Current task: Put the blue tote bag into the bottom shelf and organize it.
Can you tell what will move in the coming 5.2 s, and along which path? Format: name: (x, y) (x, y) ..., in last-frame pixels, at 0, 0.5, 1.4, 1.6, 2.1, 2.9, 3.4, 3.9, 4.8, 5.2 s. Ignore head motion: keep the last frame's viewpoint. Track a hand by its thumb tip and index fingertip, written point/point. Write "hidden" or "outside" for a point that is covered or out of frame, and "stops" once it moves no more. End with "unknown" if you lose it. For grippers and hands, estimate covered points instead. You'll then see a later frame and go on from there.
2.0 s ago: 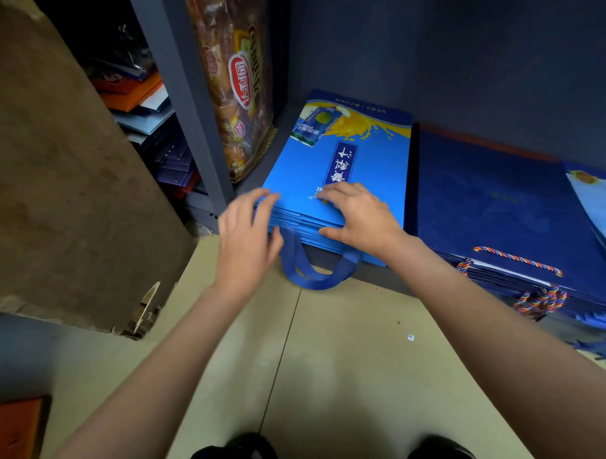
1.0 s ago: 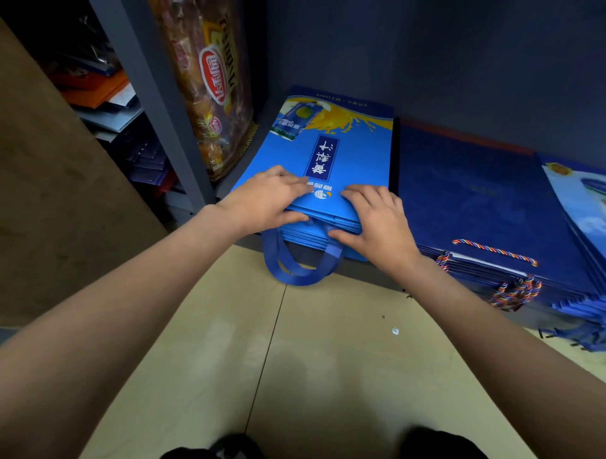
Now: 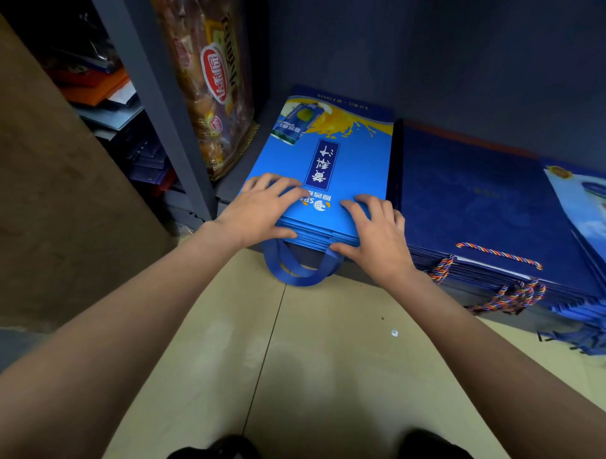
stack of bright blue juice-print tote bags: (322, 167) (321, 170) (322, 171) (324, 168) (334, 165) (326, 161) (329, 173) (330, 158) (332, 162) (333, 164)
left hand: (299, 232)/(309, 189) (296, 239)/(305, 193) (298, 229)/(305, 190) (302, 223)/(308, 185) (320, 212)/(323, 179) (310, 203)/(314, 173) (289, 250)/(293, 214) (294, 195)/(313, 172) (310, 216)/(324, 175) (305, 220)/(319, 179)
right hand: (331, 242)/(343, 196) (346, 254)/(343, 203) (350, 246)/(351, 198) (355, 239)/(355, 192) (377, 224)/(372, 184) (356, 234)/(345, 233) (367, 247)/(362, 243) (317, 261)/(317, 218) (328, 267)/(333, 226) (339, 285)/(343, 242)

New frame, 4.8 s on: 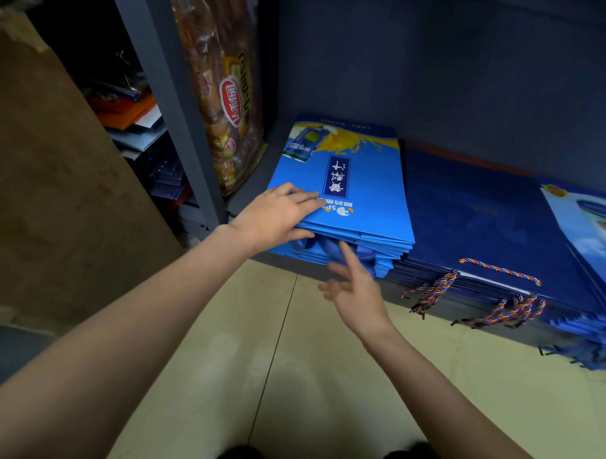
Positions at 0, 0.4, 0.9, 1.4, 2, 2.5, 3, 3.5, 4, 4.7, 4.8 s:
left hand: (316, 230)/(329, 192) (311, 233)/(325, 195) (310, 231)/(322, 195) (303, 232)/(310, 204) (299, 234)/(308, 204) (297, 241)/(310, 205) (306, 229)/(317, 194) (301, 228)/(313, 193) (300, 229)/(312, 192) (301, 223)/(312, 188) (301, 226)/(309, 192)
right hand: (332, 279)/(337, 239) (343, 296)/(347, 255) (339, 280)/(331, 245) (314, 279)/(325, 232) (333, 287)/(330, 245) (333, 296)/(322, 262) (300, 288)/(290, 247) (315, 275)/(310, 233) (303, 275)/(298, 230) (302, 266)/(290, 227) (315, 265)/(298, 223)

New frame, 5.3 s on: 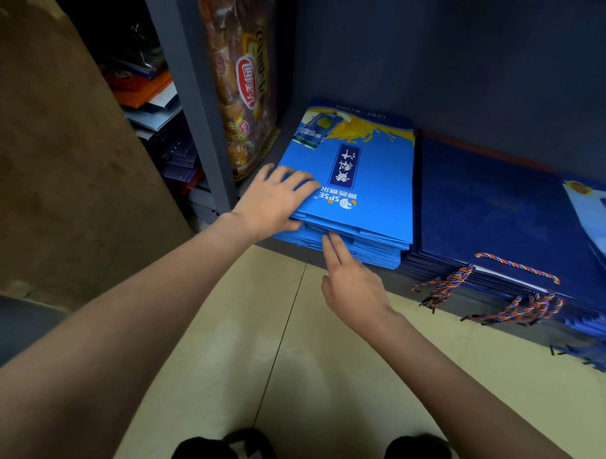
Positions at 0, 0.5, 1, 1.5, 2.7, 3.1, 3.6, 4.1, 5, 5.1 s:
left hand: (302, 221)/(317, 178) (289, 232)/(301, 198) (302, 226)/(305, 178) (305, 229)/(303, 176) (313, 229)/(318, 188) (307, 234)/(302, 184) (284, 241)/(297, 175) (275, 229)/(292, 169) (305, 227)/(303, 181) (305, 229)/(302, 185)
right hand: (328, 274)/(324, 235) (319, 219)/(333, 184) (330, 246)/(343, 206) (323, 242)/(335, 203) (338, 248)/(340, 204) (358, 248)/(374, 196) (380, 259)/(373, 196) (370, 254)/(365, 195) (322, 238)/(325, 207) (321, 238)/(330, 202)

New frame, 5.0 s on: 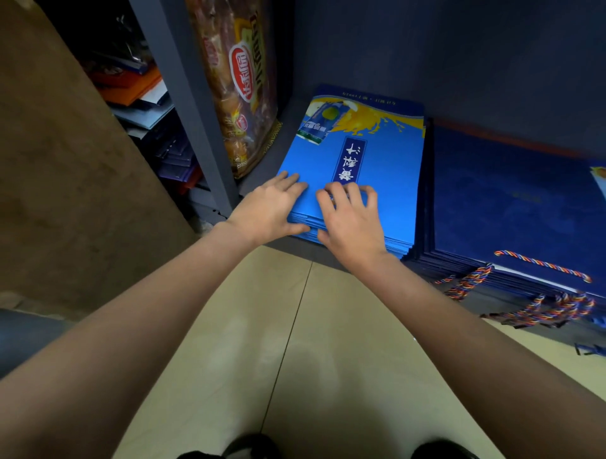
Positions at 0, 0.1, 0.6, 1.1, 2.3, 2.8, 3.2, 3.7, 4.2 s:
left hand: (309, 225)/(306, 176) (310, 227)/(305, 181) (318, 235)/(305, 184) (285, 234)/(302, 167) (302, 232)/(303, 166) (307, 226)/(313, 170) (288, 238)/(319, 191) (303, 234)/(323, 184) (296, 231)/(326, 188)
right hand: (328, 236)/(330, 203) (326, 236)/(335, 198) (353, 251)/(365, 197) (363, 257)/(371, 187) (387, 256)/(378, 189) stops

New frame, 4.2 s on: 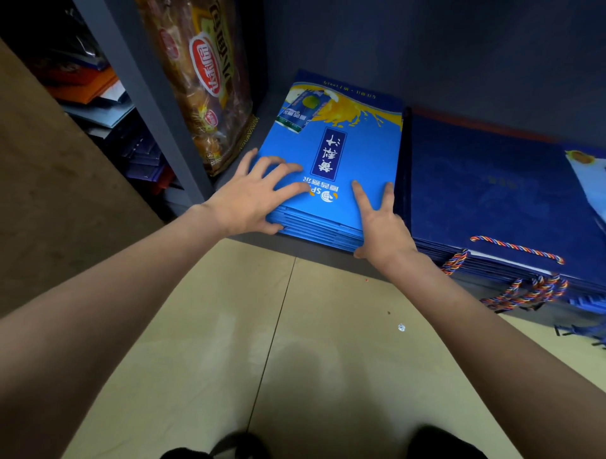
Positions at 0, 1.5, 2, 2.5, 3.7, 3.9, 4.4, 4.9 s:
stack of bright blue juice-print tote bags: (329, 159) (328, 159) (328, 160) (326, 161) (319, 167) (322, 161) (314, 160) (314, 159)
left hand: (274, 227)/(301, 183) (290, 230)/(285, 164) (286, 229)/(284, 178) (273, 227)/(284, 157) (248, 230)/(278, 165) (251, 226)/(278, 157) (240, 220)/(269, 157) (245, 226)/(273, 157)
right hand: (367, 248)/(356, 179) (350, 249)/(356, 179) (345, 250)/(357, 181) (339, 246)/(349, 180) (353, 253)/(341, 188) (348, 255)/(344, 180) (361, 239)/(335, 175) (344, 246)/(334, 175)

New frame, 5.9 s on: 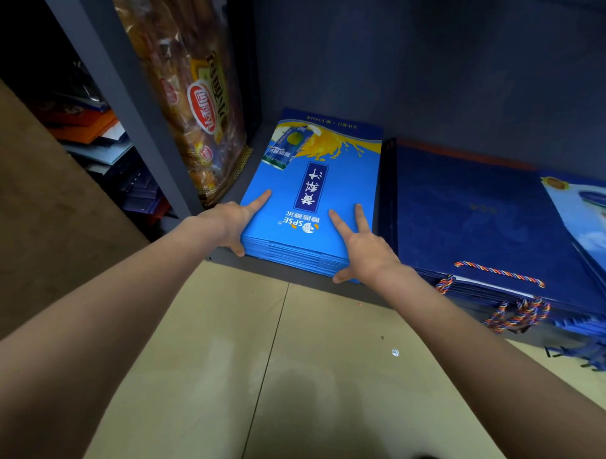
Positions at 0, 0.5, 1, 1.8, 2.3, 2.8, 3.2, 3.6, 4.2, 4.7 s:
left hand: (243, 256)/(269, 187) (241, 257)/(268, 189) (241, 253)/(267, 187) (418, 297)/(436, 227) (403, 275)/(410, 229) (398, 284)/(408, 213) (386, 279)/(407, 209) (380, 276)/(403, 212) (371, 263)/(404, 211) (394, 260)/(409, 213)
right hand: (335, 280)/(331, 207) (344, 280)/(332, 207) (349, 274)/(332, 203) (523, 305)/(526, 230) (530, 312)/(538, 248) (527, 320)/(523, 241) (531, 316)/(522, 238) (522, 322)/(523, 239) (531, 312)/(529, 240) (515, 306)/(529, 254)

